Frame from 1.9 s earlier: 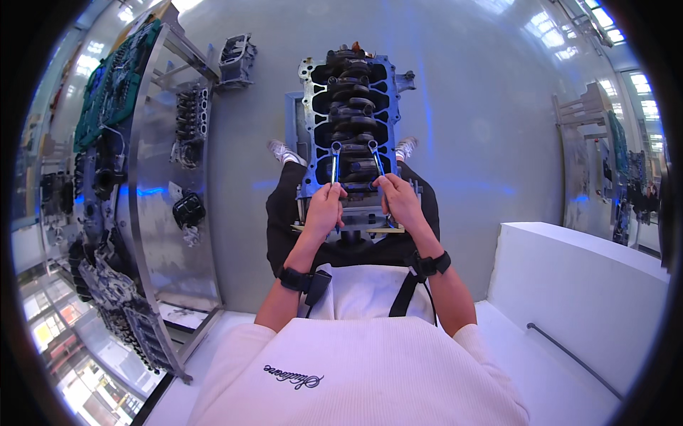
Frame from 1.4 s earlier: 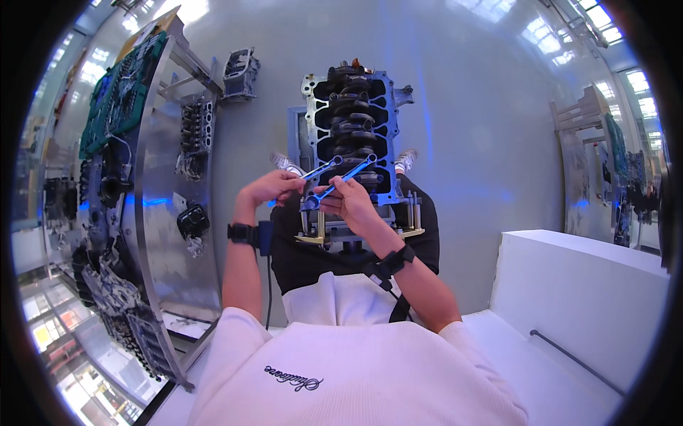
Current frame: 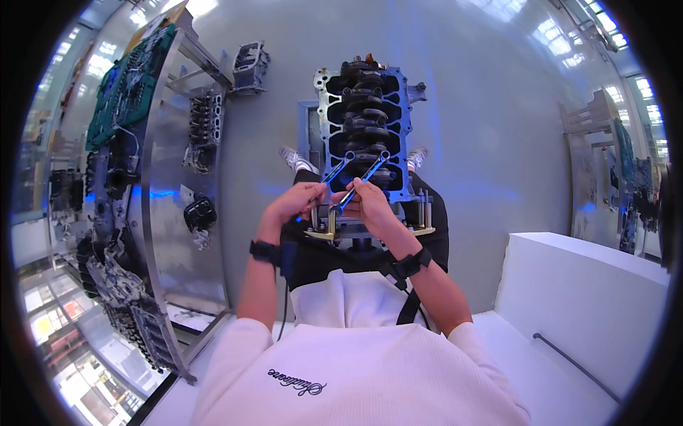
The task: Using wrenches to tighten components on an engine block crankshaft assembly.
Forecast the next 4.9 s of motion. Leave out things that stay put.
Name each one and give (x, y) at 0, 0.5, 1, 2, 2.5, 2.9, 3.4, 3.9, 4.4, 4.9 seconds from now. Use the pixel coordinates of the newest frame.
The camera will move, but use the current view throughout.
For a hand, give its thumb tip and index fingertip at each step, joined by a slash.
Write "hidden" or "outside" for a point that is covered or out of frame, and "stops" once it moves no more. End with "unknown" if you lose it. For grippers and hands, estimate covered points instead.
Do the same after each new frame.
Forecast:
silver combination wrench: (326, 185) (307, 144) (341, 193) (309, 153) (294, 200) (290, 195) (287, 197) (287, 204) (299, 200) (299, 203)
silver combination wrench: (360, 183) (381, 190) (394, 192) (351, 202) (371, 199) (356, 203) (399, 175) (445, 162) (420, 187) (420, 188)
left hand: (325, 186)/(323, 201) (309, 158)/(314, 166) (344, 197)/(351, 202) (301, 167)/(303, 176) (294, 212)/(302, 220) (294, 202)/(301, 210) (291, 205)/(299, 213) (292, 214)/(300, 221) (303, 213)/(310, 218) (302, 214)/(309, 218)
right hand: (359, 180)/(350, 190) (381, 193)/(369, 198) (397, 192)/(386, 201) (345, 216)/(340, 223) (374, 212)/(369, 218) (362, 216)/(359, 217) (400, 179)/(391, 175) (444, 158)/(434, 162) (467, 212)/(424, 179) (423, 195)/(422, 179)

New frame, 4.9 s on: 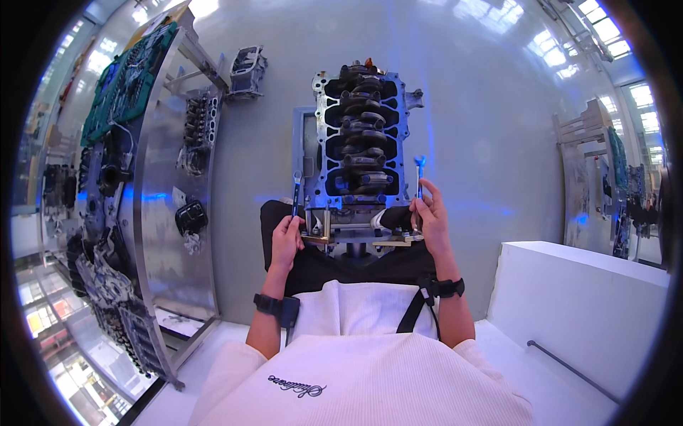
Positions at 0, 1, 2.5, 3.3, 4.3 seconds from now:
silver combination wrench: (295, 207) (333, 194) (336, 192) (343, 196) (292, 188)
silver combination wrench: (419, 194) (406, 189) (406, 193) (407, 191) (350, 215)
left hand: (297, 218)/(304, 223) (335, 207)/(338, 214) (338, 207)/(341, 215) (347, 208)/(350, 219) (290, 196)/(291, 208)
right hand: (422, 200)/(421, 185) (411, 192)/(405, 183) (408, 188)/(399, 194) (408, 188)/(403, 197) (351, 197)/(337, 209)

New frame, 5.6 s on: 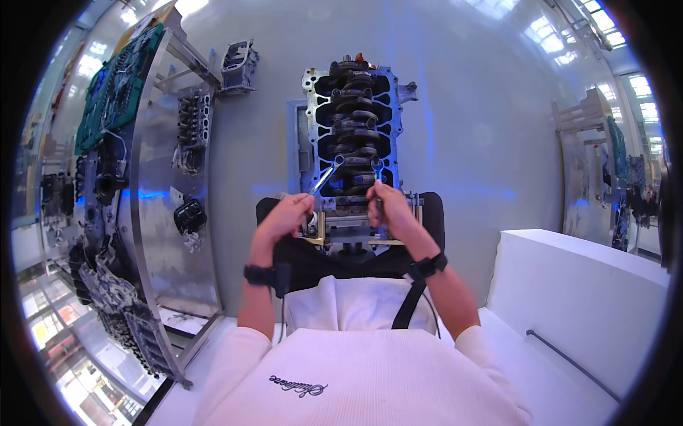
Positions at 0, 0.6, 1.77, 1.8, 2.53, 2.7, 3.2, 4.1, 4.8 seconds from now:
silver combination wrench: (318, 186) (297, 194) (331, 246) (331, 246) (327, 211) (328, 208) (334, 210) (292, 158) (320, 207)
silver combination wrench: (380, 202) (373, 219) (401, 202) (404, 202) (399, 185) (396, 186) (395, 188) (407, 175) (345, 177)
left hand: (313, 198)/(312, 214) (285, 220)/(287, 215) (335, 234)/(345, 232) (337, 238)/(348, 237) (331, 192)/(337, 189) (332, 188)/(338, 185) (337, 191)/(344, 187) (303, 161)/(302, 168) (321, 196)/(330, 188)
right hand: (380, 183)/(371, 197) (371, 205)/(357, 216) (405, 208)/(404, 207) (406, 207)/(404, 203) (402, 199)/(398, 186) (400, 200)/(397, 188) (398, 203)/(395, 191) (416, 183)/(410, 177) (347, 191)/(349, 172)

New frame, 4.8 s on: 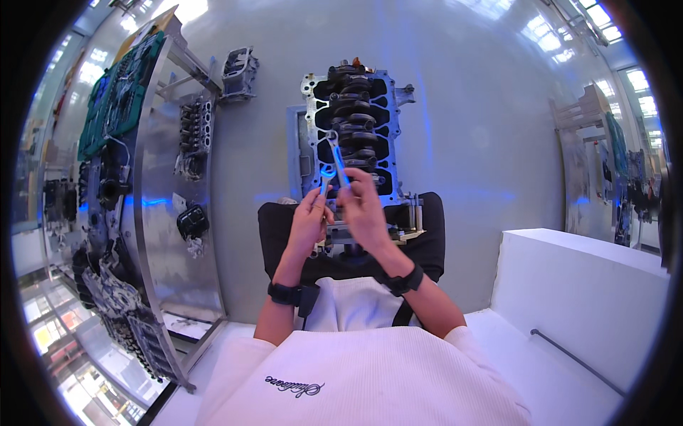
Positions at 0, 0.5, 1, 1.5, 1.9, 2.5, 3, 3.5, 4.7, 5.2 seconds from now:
silver combination wrench: (321, 209) (339, 212) (346, 208) (328, 202) (294, 153) (342, 214) (345, 209) (327, 199) (322, 234) (321, 229)
silver combination wrench: (345, 178) (387, 193) (392, 193) (369, 195) (367, 195) (395, 191) (398, 187) (381, 195) (404, 184) (379, 196)
left hand: (322, 197)/(331, 190) (340, 197)/(344, 191) (345, 193)/(350, 188) (330, 189)/(339, 187) (307, 158)/(310, 163) (344, 197)/(352, 198) (344, 191)/(353, 192) (330, 186)/(339, 191) (321, 221)/(331, 226) (320, 215)/(329, 220)
right hand: (347, 192)/(349, 174) (390, 201)/(388, 187) (393, 201)/(392, 186) (365, 201)/(372, 191) (367, 199)/(375, 188) (400, 196)/(397, 186) (404, 194)/(403, 184) (381, 200)/(376, 203) (405, 185)/(405, 183) (375, 193)/(371, 205)

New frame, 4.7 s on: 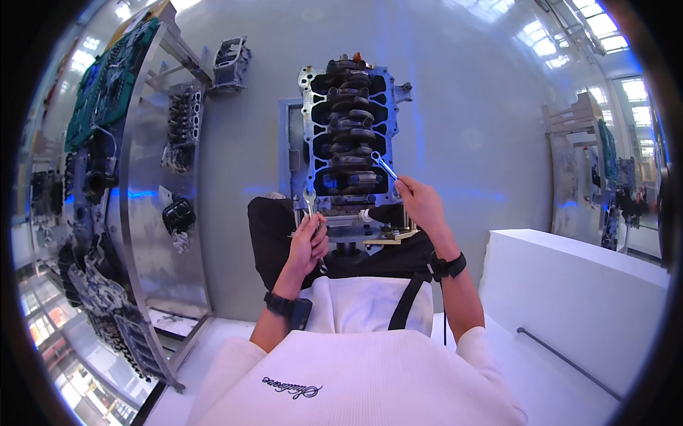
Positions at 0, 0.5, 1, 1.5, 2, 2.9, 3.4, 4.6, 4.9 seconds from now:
silver combination wrench: (400, 183) (375, 194) (348, 204) (392, 200) (398, 177) (377, 191) (396, 176) (392, 181) (353, 188)
right hand: (402, 185)/(401, 182) (371, 191)/(367, 203) (349, 201)/(341, 210) (398, 201)/(395, 196) (402, 177)/(397, 168) (378, 190)/(367, 188) (398, 176)/(398, 177) (389, 175)/(390, 189) (360, 175)/(352, 186)

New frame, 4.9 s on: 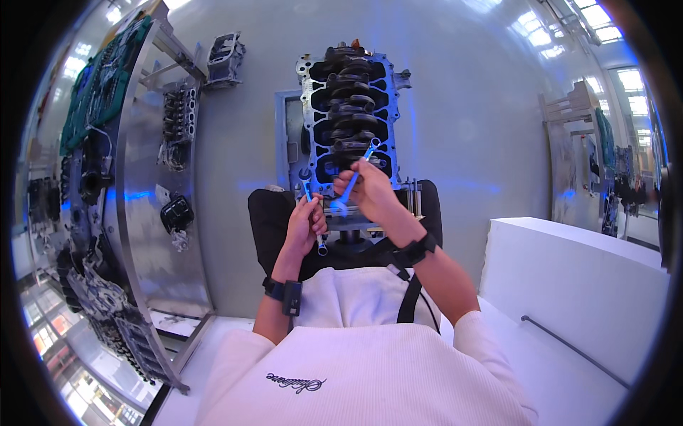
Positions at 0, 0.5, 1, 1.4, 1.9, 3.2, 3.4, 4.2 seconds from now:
silver combination wrench: (356, 174) (391, 170) (383, 175) (370, 171) (401, 166) (370, 160) (345, 180) (370, 169)
right hand: (363, 161)/(355, 172) (389, 162)/(380, 170) (384, 168)/(380, 184) (372, 162)/(360, 170) (399, 161)/(397, 176) (367, 159)/(376, 177) (344, 172)/(342, 188) (370, 167)/(370, 180)

